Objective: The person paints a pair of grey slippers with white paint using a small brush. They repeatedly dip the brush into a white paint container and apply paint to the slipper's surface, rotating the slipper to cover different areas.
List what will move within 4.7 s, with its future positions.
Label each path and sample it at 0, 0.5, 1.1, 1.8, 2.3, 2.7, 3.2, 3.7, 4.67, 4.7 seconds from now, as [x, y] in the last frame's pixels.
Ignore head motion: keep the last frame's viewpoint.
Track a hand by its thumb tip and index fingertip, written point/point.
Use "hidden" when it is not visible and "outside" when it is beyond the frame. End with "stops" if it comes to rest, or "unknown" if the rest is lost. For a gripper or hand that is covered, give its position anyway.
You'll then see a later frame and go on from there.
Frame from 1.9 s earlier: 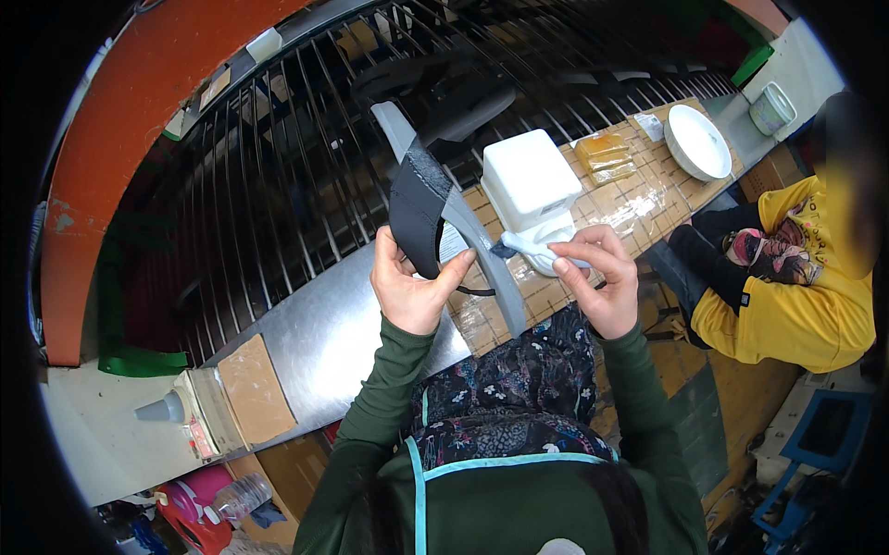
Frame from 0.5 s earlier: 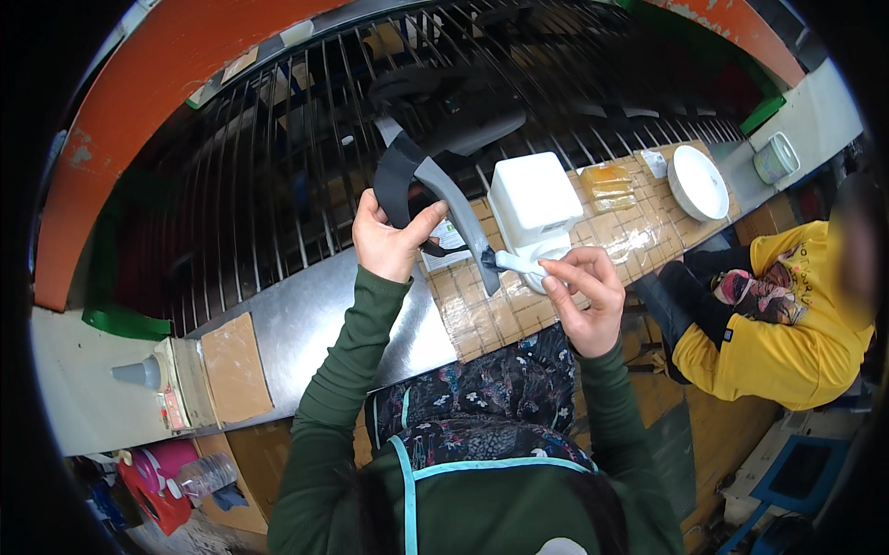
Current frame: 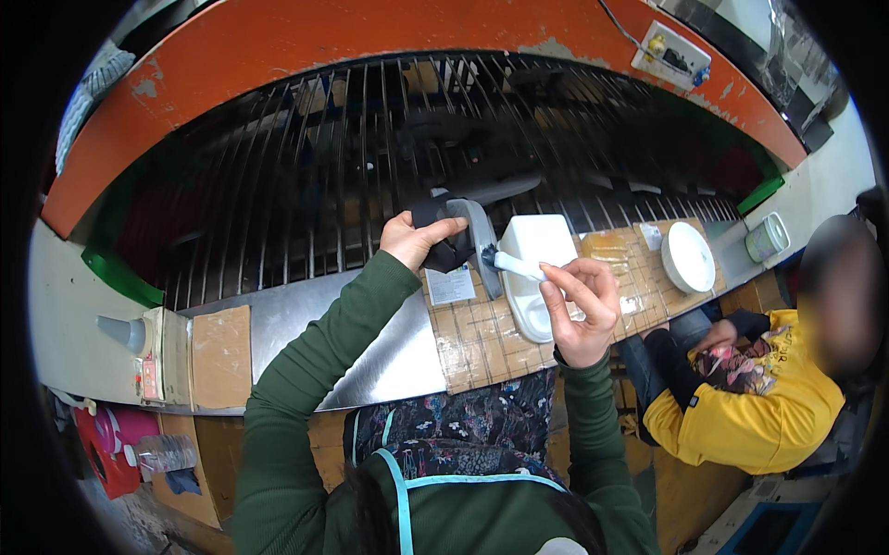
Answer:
grey slipper with black strap: [463, 240] [462, 233] [441, 227] [441, 258] [453, 262] [476, 296] [462, 272] [469, 296] [268, 214] [267, 216]
small white brush: [528, 271] [523, 247] [509, 256] [479, 351] [473, 363] [540, 240] [513, 311] [540, 250] [507, 358] [508, 360]
left hand: [457, 221]/[447, 219] [447, 206]/[451, 221] [428, 204]/[442, 214] [429, 297]/[434, 255] [422, 276]/[434, 247] [437, 290]/[458, 271] [414, 307]/[427, 276] [419, 308]/[432, 286] [269, 221]/[284, 222] [269, 221]/[284, 222]
right hand: [539, 287]/[544, 266] [538, 261]/[539, 237] [527, 261]/[524, 241] [496, 359]/[496, 340] [486, 368]/[486, 348] [546, 260]/[553, 240] [525, 332]/[529, 308] [546, 283]/[554, 261] [504, 366]/[493, 366] [505, 368]/[493, 367]

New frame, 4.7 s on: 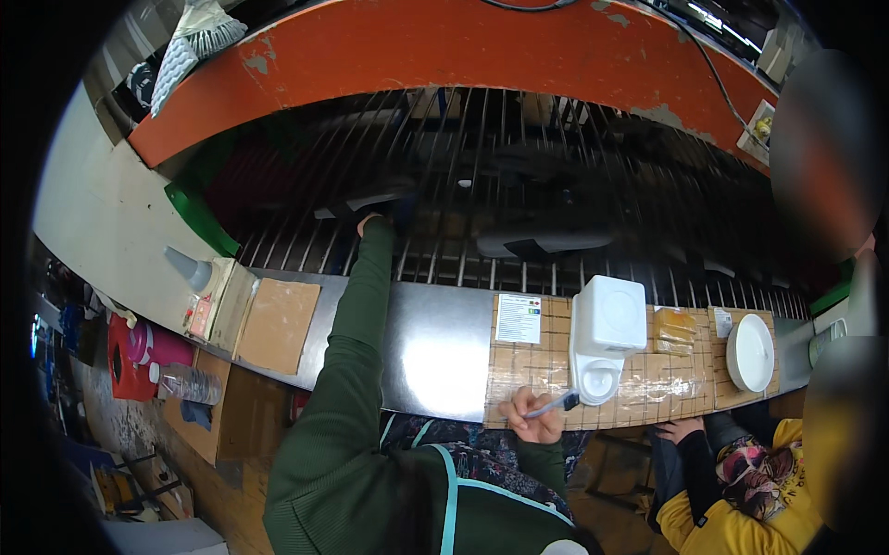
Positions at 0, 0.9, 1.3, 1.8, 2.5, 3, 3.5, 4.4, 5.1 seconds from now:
grey slipper with black strap: [545, 243] [545, 243] [545, 243] [545, 243] [545, 243] [545, 243] [581, 240] [531, 338] [510, 322]
small white brush: [551, 407] [686, 399] [682, 395] [683, 394] [678, 400] [672, 402] [675, 393] [615, 388] [615, 395]
left hand: [362, 208]/[376, 213] [350, 211]/[353, 213] [359, 205]/[361, 206] [355, 212]/[360, 211] [497, 186]/[493, 164] [485, 190]/[488, 167] [486, 240]/[502, 222] [473, 374]/[486, 332] [388, 323]/[449, 308]
right hand: [546, 413]/[535, 409] [690, 404]/[697, 390] [688, 398]/[692, 384] [688, 397]/[693, 384] [679, 404]/[682, 393] [673, 408]/[675, 394] [674, 397]/[679, 384] [621, 397]/[625, 393] [623, 402]/[623, 405]

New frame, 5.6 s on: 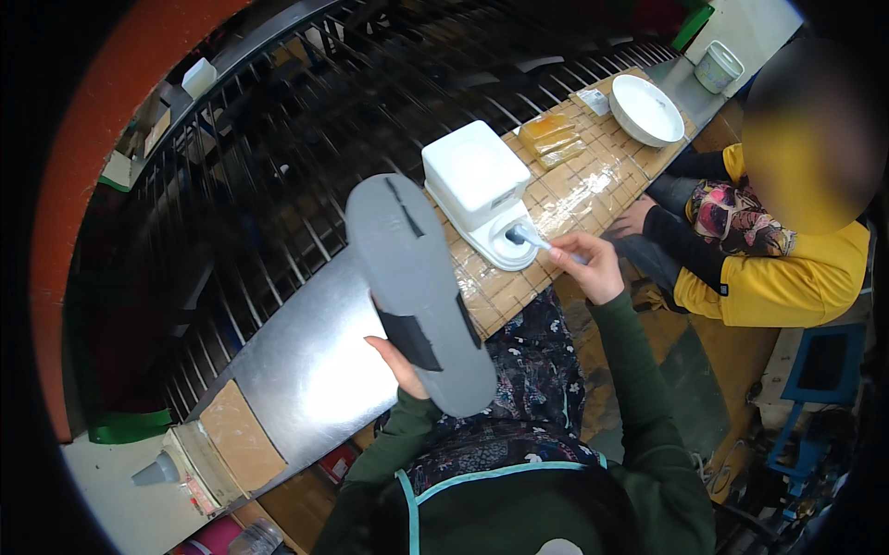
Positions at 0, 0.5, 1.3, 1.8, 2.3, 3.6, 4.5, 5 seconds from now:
grey slipper with black strap: [418, 294] [435, 273] [445, 276] [454, 281] [449, 283] [436, 272] [431, 269] [448, 276]
small white brush: [543, 246] [467, 253] [498, 158] [511, 187] [505, 203] [495, 229] [499, 255] [482, 254]
left hand: [356, 338]/[393, 288] [400, 352]/[428, 269] [427, 376]/[440, 301] [435, 379]/[438, 275] [422, 367]/[450, 285] [401, 313]/[427, 235] [391, 303]/[421, 224] [353, 282]/[424, 232]
right hand: [548, 248]/[546, 241] [483, 266]/[477, 243] [526, 173]/[515, 151] [537, 197]/[531, 173] [532, 209]/[522, 191] [517, 235]/[511, 212] [520, 258]/[509, 240] [507, 258]/[498, 239]

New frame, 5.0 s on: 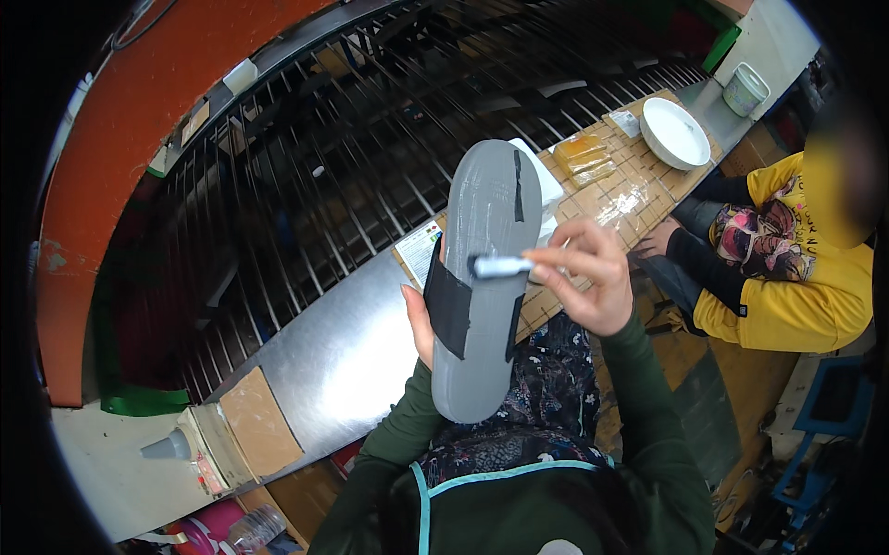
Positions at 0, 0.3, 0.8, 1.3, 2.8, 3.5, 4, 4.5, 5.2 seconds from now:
grey slipper with black strap: [483, 282] [483, 279] [461, 258] [473, 261] [467, 253] [445, 268] [461, 263] [454, 262] [430, 262]
small white brush: [514, 265] [534, 239] [522, 303] [525, 270] [525, 299] [524, 307] [523, 269] [525, 305] [536, 326]
left hand: [391, 283]/[460, 241] [396, 276]/[454, 231] [414, 276]/[435, 215] [434, 281]/[453, 224] [406, 258]/[446, 206] [482, 357]/[471, 268] [499, 343]/[464, 243] [490, 341]/[461, 246] [480, 341]/[416, 226]
right hand: [537, 271]/[530, 252] [555, 248]/[549, 229] [532, 313]/[529, 295] [539, 284]/[539, 263] [538, 304]/[533, 283] [535, 315]/[524, 303] [537, 277]/[533, 256] [541, 309]/[533, 292] [554, 333]/[548, 317]

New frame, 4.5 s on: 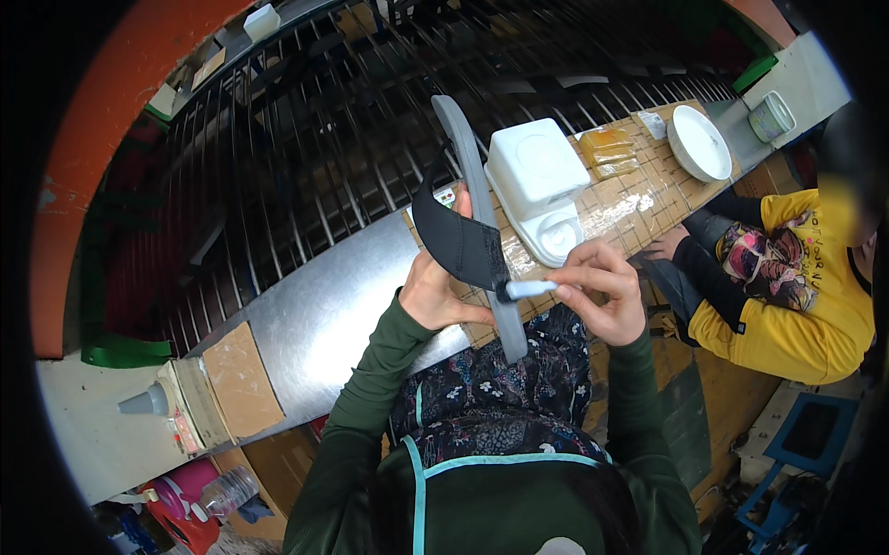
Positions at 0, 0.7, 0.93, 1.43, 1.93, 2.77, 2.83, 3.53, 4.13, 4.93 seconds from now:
grey slipper with black strap: [472, 233] [447, 230] [451, 230] [454, 230] [453, 227] [455, 228] [455, 228] [442, 208] [442, 202] [433, 190]
small white brush: [540, 287] [547, 310] [542, 300] [538, 283] [540, 278] [539, 292] [539, 292] [538, 288] [538, 269] [540, 255]
left hand: [497, 320]/[483, 217] [487, 318]/[438, 190] [487, 318]/[453, 201] [484, 324]/[461, 205] [484, 324]/[467, 212] [484, 322]/[460, 197] [483, 321]/[456, 194] [479, 276]/[437, 170] [475, 243]/[398, 141] [469, 244]/[394, 127]
right hand: [556, 293]/[551, 275] [565, 320]/[561, 302] [566, 310]/[562, 295] [560, 297]/[558, 275] [558, 293]/[558, 270] [560, 301]/[558, 282] [561, 302]/[557, 283] [560, 297]/[559, 277] [562, 279]/[560, 257] [569, 263]/[565, 242]

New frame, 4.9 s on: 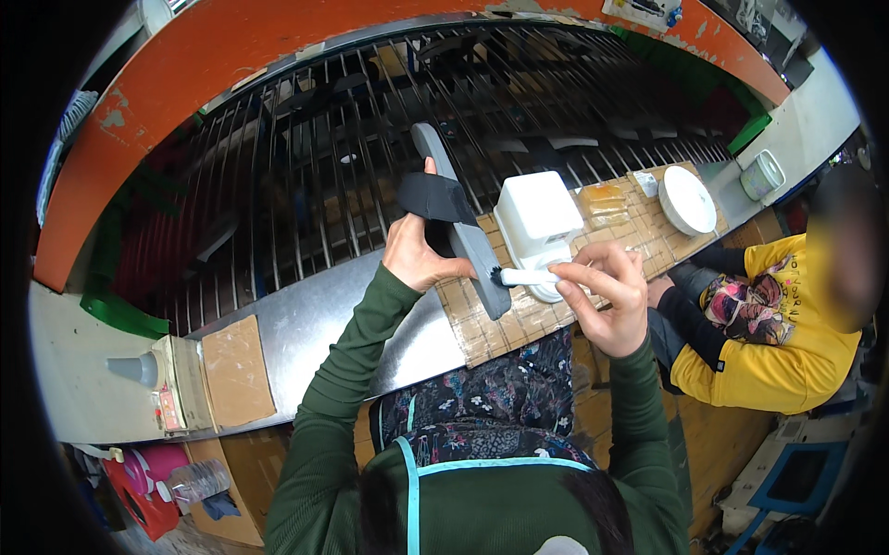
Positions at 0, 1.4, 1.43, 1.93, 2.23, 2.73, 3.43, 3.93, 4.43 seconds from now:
grey slipper with black strap: [453, 218] [483, 244] [482, 244] [507, 277] [520, 303] [532, 328] stops
small white brush: [538, 277] [539, 254] [537, 253] [539, 260] [538, 264] [549, 276] [561, 268] [555, 279] [559, 290]
left hand: [477, 267]/[428, 160] [473, 238]/[484, 219] [473, 240]/[487, 222] [472, 253]/[523, 264] [476, 263]/[538, 294] [490, 268]/[556, 320] stops
right hand: [561, 286]/[559, 267] [556, 263]/[555, 238] [556, 264]/[554, 240] [561, 268]/[559, 247] [562, 274]/[559, 252] [570, 282]/[567, 263] [578, 276]/[574, 255] [573, 286]/[569, 266] [575, 296]/[573, 275]

